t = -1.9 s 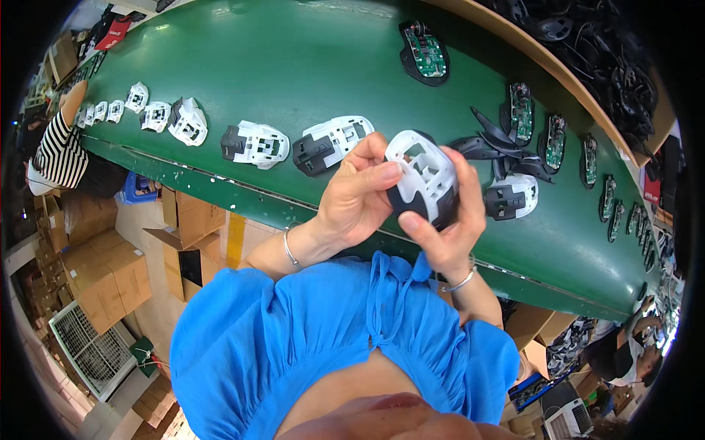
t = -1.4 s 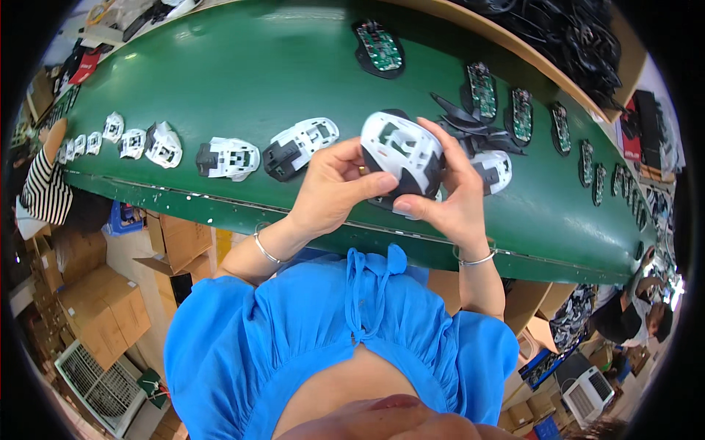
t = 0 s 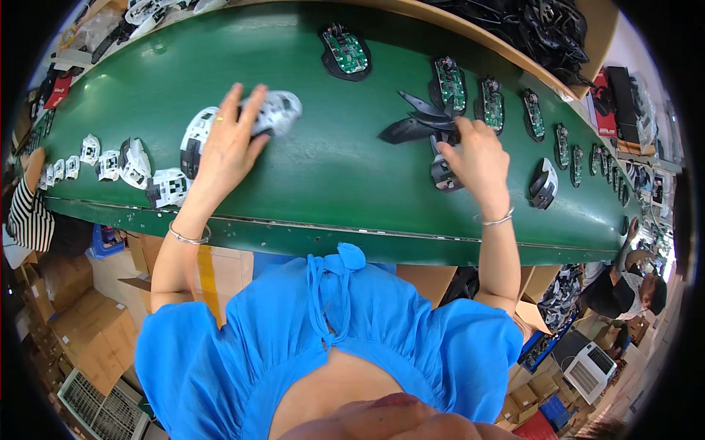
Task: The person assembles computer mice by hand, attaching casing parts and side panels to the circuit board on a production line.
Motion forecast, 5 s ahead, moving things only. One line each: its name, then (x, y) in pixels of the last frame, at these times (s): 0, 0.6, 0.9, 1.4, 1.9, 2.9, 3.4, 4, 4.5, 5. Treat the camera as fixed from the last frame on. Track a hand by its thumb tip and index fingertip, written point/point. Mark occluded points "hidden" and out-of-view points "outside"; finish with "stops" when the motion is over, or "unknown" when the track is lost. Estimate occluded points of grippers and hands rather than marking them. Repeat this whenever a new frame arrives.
white and black mouse shell: (446, 170) (404, 150) (421, 162) (421, 162) (423, 182) (340, 133) (336, 144) (337, 152) (332, 152) (329, 135)
white and black mouse shell: (270, 113) (186, 90) stops
white and black mouse shell: (198, 141) (165, 138) stops
black side panel: hidden (359, 116) (302, 102) (241, 76) stops
black side panel: hidden (320, 176) (250, 150) (212, 119) stops
black side panel: hidden hidden hidden (265, 105) (491, 146) (371, 138) (362, 158) (355, 164) (353, 172) (341, 156)
bunch of black side panels: (421, 123) (365, 148) (343, 139) (349, 134) stops
left hand: (269, 141)/(278, 94) (347, 167)/(366, 108) (276, 134)/(287, 88) (223, 101)/(230, 83) (413, 182)/(450, 152) (347, 109)/(340, 93) (348, 135)/(336, 101) (351, 147)/(335, 109) (324, 209)/(305, 131) (314, 190)/(301, 130)
right hand: (441, 147)/(457, 121) (395, 176)/(402, 147) (338, 165)/(341, 130) (278, 96)/(268, 90) (495, 147)/(485, 141) (376, 144)/(392, 109) (362, 153)/(374, 104) (356, 148)/(352, 117) (344, 171)/(348, 136) (341, 146)/(340, 121)

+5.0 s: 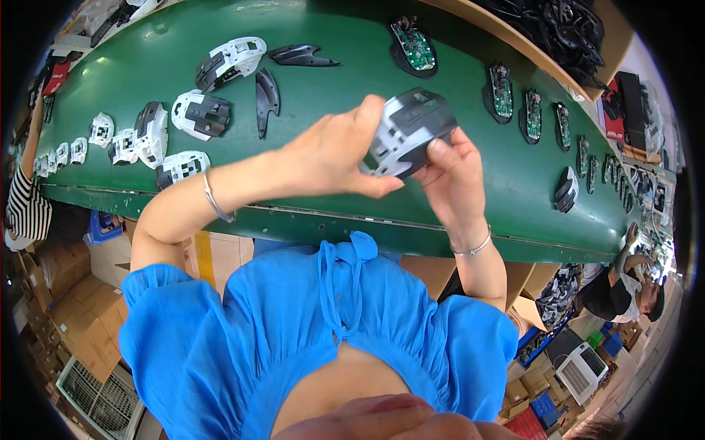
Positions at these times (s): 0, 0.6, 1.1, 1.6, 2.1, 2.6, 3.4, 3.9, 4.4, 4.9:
white and black mouse shell: (408, 134) (370, 154) (265, 97) (278, 107) (259, 119) (304, 144) (301, 152) (291, 132) (290, 129) (302, 131)
black side panel: (421, 157) (382, 180) hidden hidden hidden hidden hidden hidden hidden hidden
black thumb grip panel: hidden hidden hidden outside (369, 104) (357, 137) (324, 149) (327, 122) (314, 118) (323, 136)
left hand: (388, 188)/(378, 125) (328, 198)/(351, 122) (245, 90)/(302, 78) (265, 102)/(302, 81) (236, 104)/(313, 76) (286, 133)/(338, 110) (324, 156)/(330, 124) (279, 108)/(310, 100) (292, 138)/(298, 103) (308, 171)/(306, 106)
right hand: (428, 149)/(420, 122) (394, 184)/(384, 146) (366, 73)/(349, 47) outside (401, 129)/(397, 114) (359, 147)/(363, 132) (331, 149)/(316, 128) (327, 130)/(345, 144) (309, 139)/(333, 151) (308, 152)/(318, 139)

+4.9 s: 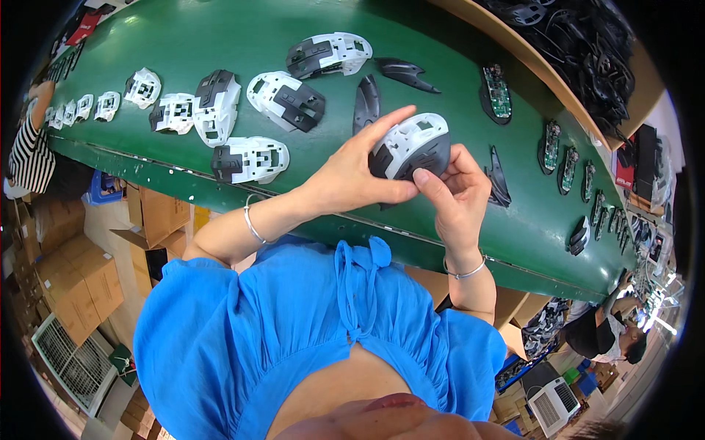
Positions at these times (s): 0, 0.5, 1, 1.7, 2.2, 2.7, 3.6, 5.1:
white and black mouse shell: (409, 150) (408, 148) (419, 136) (420, 139) (510, 185) (515, 186) stops
white and black mouse shell: (329, 55) (329, 55) (329, 55) (329, 55) (329, 55) (329, 55) (336, 79) (336, 69)
white and black mouse shell: (250, 161) (250, 161) (250, 161) (250, 161) (215, 149) (218, 46) stops
black side panel: (405, 74) (405, 74) (405, 74) (405, 74) (405, 74) (407, 74) (433, 102) (368, 88)
black thumb grip panel: (427, 159) (429, 159) (439, 149) hidden hidden hidden hidden hidden
left hand: (405, 189)/(406, 123) (401, 192)/(384, 109) (403, 185)/(389, 100) (413, 193)/(392, 114) (324, 136)/(324, 75) (326, 85)/(320, 22) (351, 73)/(326, 23) (374, 133)/(330, 17)
right hand: (418, 173)/(425, 163) (434, 149)/(422, 144) (469, 107)/(423, 117) (467, 113)/(432, 128) (538, 170)/(534, 182) (409, 90)/(422, 72) (442, 101)/(435, 104) (396, 82)/(381, 71)

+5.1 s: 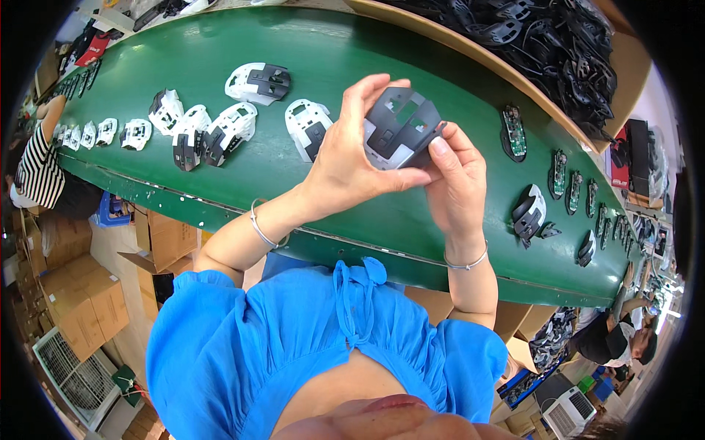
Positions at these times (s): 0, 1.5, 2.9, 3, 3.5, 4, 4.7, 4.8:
white and black mouse shell: (399, 129) (387, 121) (352, 133) (348, 131) (312, 121) (297, 121) stops
black side panel: (427, 148) (405, 142) (369, 149) (367, 147) hidden hidden hidden hidden
black thumb grip panel: hidden hidden hidden hidden hidden outside (397, 112) (372, 126)
left hand: (420, 181)/(382, 73) (379, 171)/(362, 114) (357, 187)/(347, 119) (349, 177)/(348, 112) (303, 97)/(349, 112) (296, 100)/(339, 110) (303, 100)/(329, 99) (302, 98)/(328, 100)
right hand: (440, 137)/(424, 125) (453, 112)/(416, 103) (389, 150)/(387, 120) (383, 151)/(381, 127) (354, 157)/(334, 137) outside (403, 101)/(406, 100) (376, 116)/(383, 113)

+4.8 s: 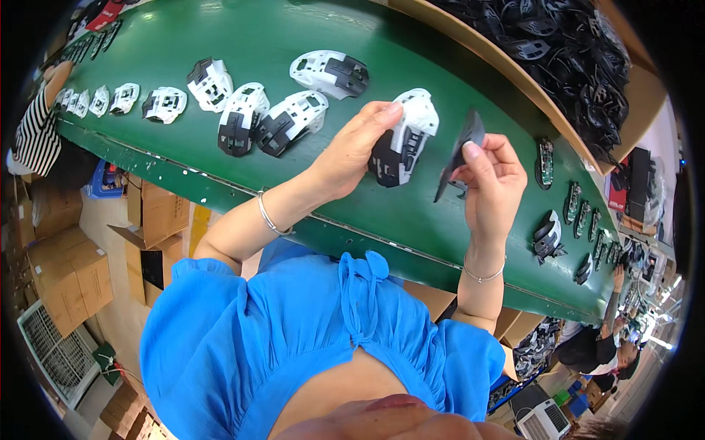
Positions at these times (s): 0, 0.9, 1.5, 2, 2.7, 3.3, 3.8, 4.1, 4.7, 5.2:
white and black mouse shell: (403, 137) (388, 138) (383, 134) (390, 122) (375, 122) (365, 107) (355, 119) (349, 113) (342, 116) (335, 107)
black thumb grip panel: (462, 152) (410, 131) (398, 127) (409, 128) (400, 125) (409, 124) (393, 135) (389, 137) (383, 140) (376, 131)
left hand: (394, 106)/(407, 111) (405, 166)/(391, 113) (389, 159)/(389, 115) (403, 173)/(392, 105) (360, 92)/(397, 104) (373, 152)/(356, 76) (369, 163)/(343, 86) (368, 159)/(342, 86) (356, 169)/(349, 96) (354, 168)/(348, 94)
right hand: (469, 144)/(472, 141) (406, 137)/(426, 143) (409, 115)/(408, 129) (413, 114)/(420, 152) (415, 103)/(418, 141) (447, 87)/(409, 116) (424, 86)/(390, 119) (408, 83)/(384, 115) (376, 137)/(391, 139) (372, 128)/(392, 142)

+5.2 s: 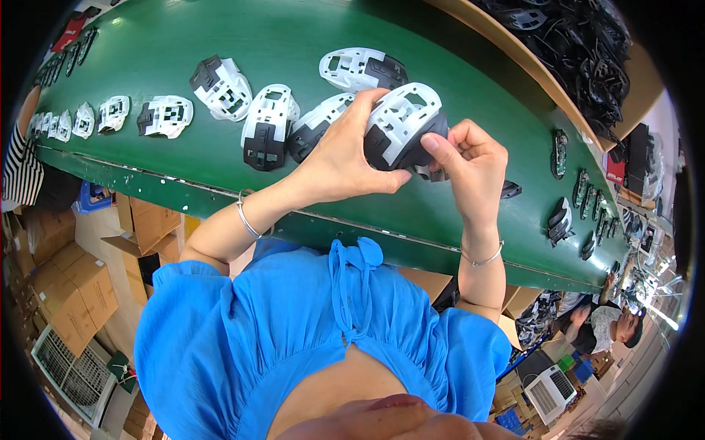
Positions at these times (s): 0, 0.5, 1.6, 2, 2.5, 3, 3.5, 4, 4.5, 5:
white and black mouse shell: (403, 126) (404, 125) (399, 138) (444, 157) (539, 166) (544, 176) stops
white and black mouse shell: (430, 172) (430, 172) (430, 172) (430, 172) (430, 172) (430, 172) (455, 161) (408, 120) (355, 128) (336, 114)
white and black mouse shell: (317, 128) (317, 128) (317, 128) (317, 128) (317, 128) (315, 100) (264, 56) stops
white and black mouse shell: (269, 126) (269, 126) (269, 126) (269, 126) (269, 126) (244, 88) (205, 59) stops
white and black mouse shell: (220, 88) (220, 88) (220, 88) (220, 88) (220, 88) (206, 79) (172, 52) stops
black side panel: (510, 190) (510, 190) (510, 190) (510, 190) (510, 190) (502, 186) (510, 182) (516, 188) (443, 222) (350, 157)
black thumb grip panel: (425, 141) (427, 140) (408, 131) (449, 161) hidden hidden hidden hidden hidden hidden
left hand: (404, 179)/(388, 97) (401, 176)/(381, 86) (386, 134)/(406, 116) (432, 201)/(428, 133) (394, 198)/(420, 175) (300, 114)/(343, 78) (402, 152)/(466, 122) (405, 109)/(394, 91) (348, 89)/(368, 96) (356, 113)/(352, 93)
right hand: (423, 140)/(441, 153) (446, 100)/(414, 111) (450, 95)/(417, 116) (473, 142)/(451, 143) (562, 164)/(550, 168) (501, 200)/(507, 178) (508, 191)/(514, 179) (510, 205)/(517, 194) (478, 199)/(477, 152) (391, 147)/(406, 106)

